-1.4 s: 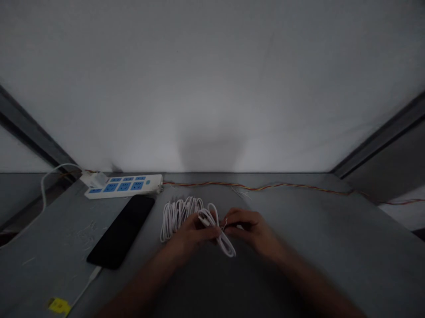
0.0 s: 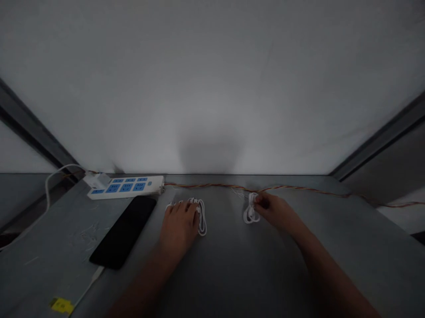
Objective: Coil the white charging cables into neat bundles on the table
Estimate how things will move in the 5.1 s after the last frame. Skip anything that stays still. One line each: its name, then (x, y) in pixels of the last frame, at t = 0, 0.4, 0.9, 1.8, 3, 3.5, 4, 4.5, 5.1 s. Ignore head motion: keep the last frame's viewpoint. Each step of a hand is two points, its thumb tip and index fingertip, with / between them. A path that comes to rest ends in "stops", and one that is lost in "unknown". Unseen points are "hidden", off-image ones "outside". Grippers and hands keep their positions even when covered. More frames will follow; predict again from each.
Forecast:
white charging cable: (252, 208) (277, 197) (284, 208) stops
white charging cable: (201, 218) (201, 217) (215, 214) (229, 224) (217, 218) (219, 213) stops
left hand: (195, 210)/(198, 205) (194, 210)/(199, 204) (192, 215)/(201, 209) (223, 234)/(228, 230) (196, 203)/(196, 191) (204, 209)/(208, 207) (209, 216)/(215, 214) (209, 219)/(215, 217) (208, 218)/(215, 218)
right hand: (256, 204)/(257, 207) (272, 192)/(271, 182) (219, 235)/(209, 234) (230, 216)/(227, 209) (240, 203)/(239, 200) (238, 209)/(236, 207) (236, 212)/(232, 211) (234, 213)/(231, 212) (234, 214)/(230, 214)

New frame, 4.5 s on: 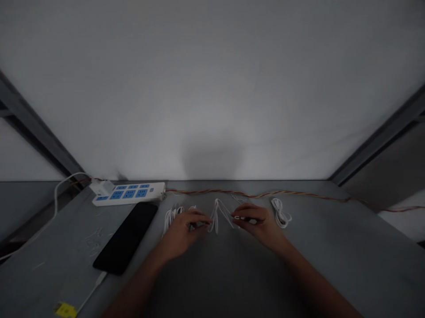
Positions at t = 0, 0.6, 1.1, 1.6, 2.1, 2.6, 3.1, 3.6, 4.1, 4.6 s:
left hand: (209, 223)/(215, 222) (208, 223)/(214, 223) (208, 226)/(214, 226) (206, 227)/(212, 225) (205, 227)/(212, 226) (205, 227)/(212, 225) (206, 227)/(212, 226) (204, 227)/(212, 224) (207, 225)/(213, 224) (194, 207)/(195, 210)
right hand: (232, 218)/(229, 217) (232, 219)/(229, 219) (231, 221)/(229, 221) (232, 221)/(229, 221) (233, 221)/(230, 221) (234, 221)/(231, 222) (234, 221)/(233, 224) (235, 222)/(233, 224) (234, 216)/(234, 221) (234, 220)/(239, 219)

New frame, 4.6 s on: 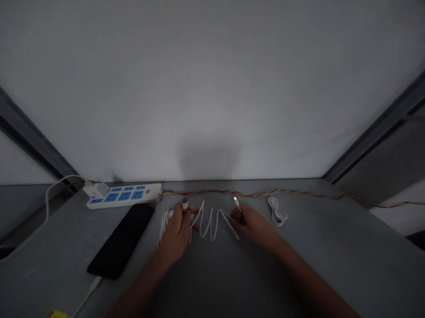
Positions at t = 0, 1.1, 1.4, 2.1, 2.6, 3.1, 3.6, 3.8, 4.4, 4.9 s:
white charging cable: (212, 222) (213, 225) (213, 220) (212, 210) (211, 208) (212, 207) (207, 204) (207, 204) (214, 223) (214, 217)
left hand: (190, 208)/(192, 211) (198, 214)/(198, 213) (199, 216)/(197, 219) (182, 199)/(180, 203) (174, 195)/(174, 203) (167, 194)/(169, 200) (154, 194)/(157, 197) (156, 193)/(159, 197) (193, 207)/(188, 204) (193, 208)/(190, 214)
right hand: (231, 220)/(235, 219) (239, 218)/(237, 216) (240, 207)/(234, 202) (241, 199)/(246, 205) (248, 194)/(246, 202) (253, 190)/(255, 203) (255, 190)/(258, 203) (253, 191)/(260, 205) (247, 193)/(237, 204) (244, 195)/(238, 207)

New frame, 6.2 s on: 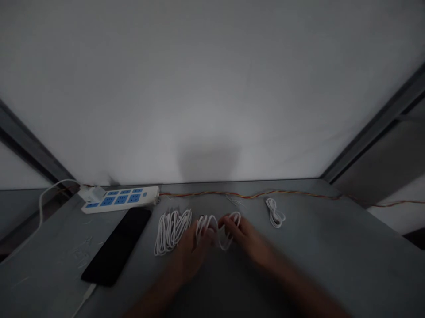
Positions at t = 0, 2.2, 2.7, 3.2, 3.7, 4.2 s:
white charging cable: (218, 230) (217, 217) (214, 217) (212, 222) (211, 221) (214, 224)
left hand: (212, 227)/(212, 233) (218, 218)/(221, 221) (214, 217)/(215, 217) (207, 217)/(213, 222) (205, 219)/(210, 222) (206, 215)/(218, 224)
right hand: (222, 216)/(219, 230) (234, 206)/(232, 208) (225, 212)/(221, 216) (213, 220)/(211, 225) (208, 226)/(205, 228) (209, 224)/(214, 234)

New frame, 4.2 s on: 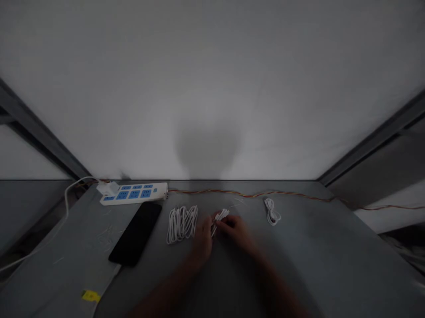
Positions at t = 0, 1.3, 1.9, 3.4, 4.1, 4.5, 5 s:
white charging cable: (219, 220) (223, 217) (223, 217) (220, 219) (226, 225) (234, 226) (227, 221)
left hand: (212, 213)/(221, 220) (222, 224)/(224, 216) (220, 225)/(223, 214) (220, 217)/(213, 208) (221, 227)/(226, 216) (226, 228)/(230, 219) (226, 227)/(227, 224)
right hand: (215, 220)/(218, 228) (222, 219)/(220, 227) (221, 222)/(218, 226) (222, 219)/(219, 220) (227, 221)/(224, 226) (230, 226)/(229, 232) (226, 227)/(222, 234)

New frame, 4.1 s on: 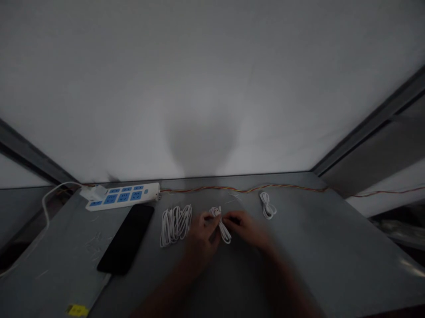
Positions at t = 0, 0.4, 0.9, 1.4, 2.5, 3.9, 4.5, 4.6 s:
white charging cable: (220, 224) (229, 225) (221, 220) (221, 217) (258, 199) (266, 206) stops
white charging cable: (185, 222) (185, 222) (185, 222) (185, 222) (188, 216) (208, 217) stops
left hand: (216, 226)/(221, 214) (221, 227)/(225, 217) (221, 225)/(223, 222) (219, 222)/(221, 218) (190, 215)/(188, 210) (208, 216)/(207, 208) stops
right hand: (222, 219)/(220, 225) (225, 225)/(224, 231) (221, 226)/(217, 233) (218, 220)/(216, 220) (262, 204)/(261, 197) (211, 218)/(207, 208) (214, 223)/(205, 211) (214, 223)/(204, 211)

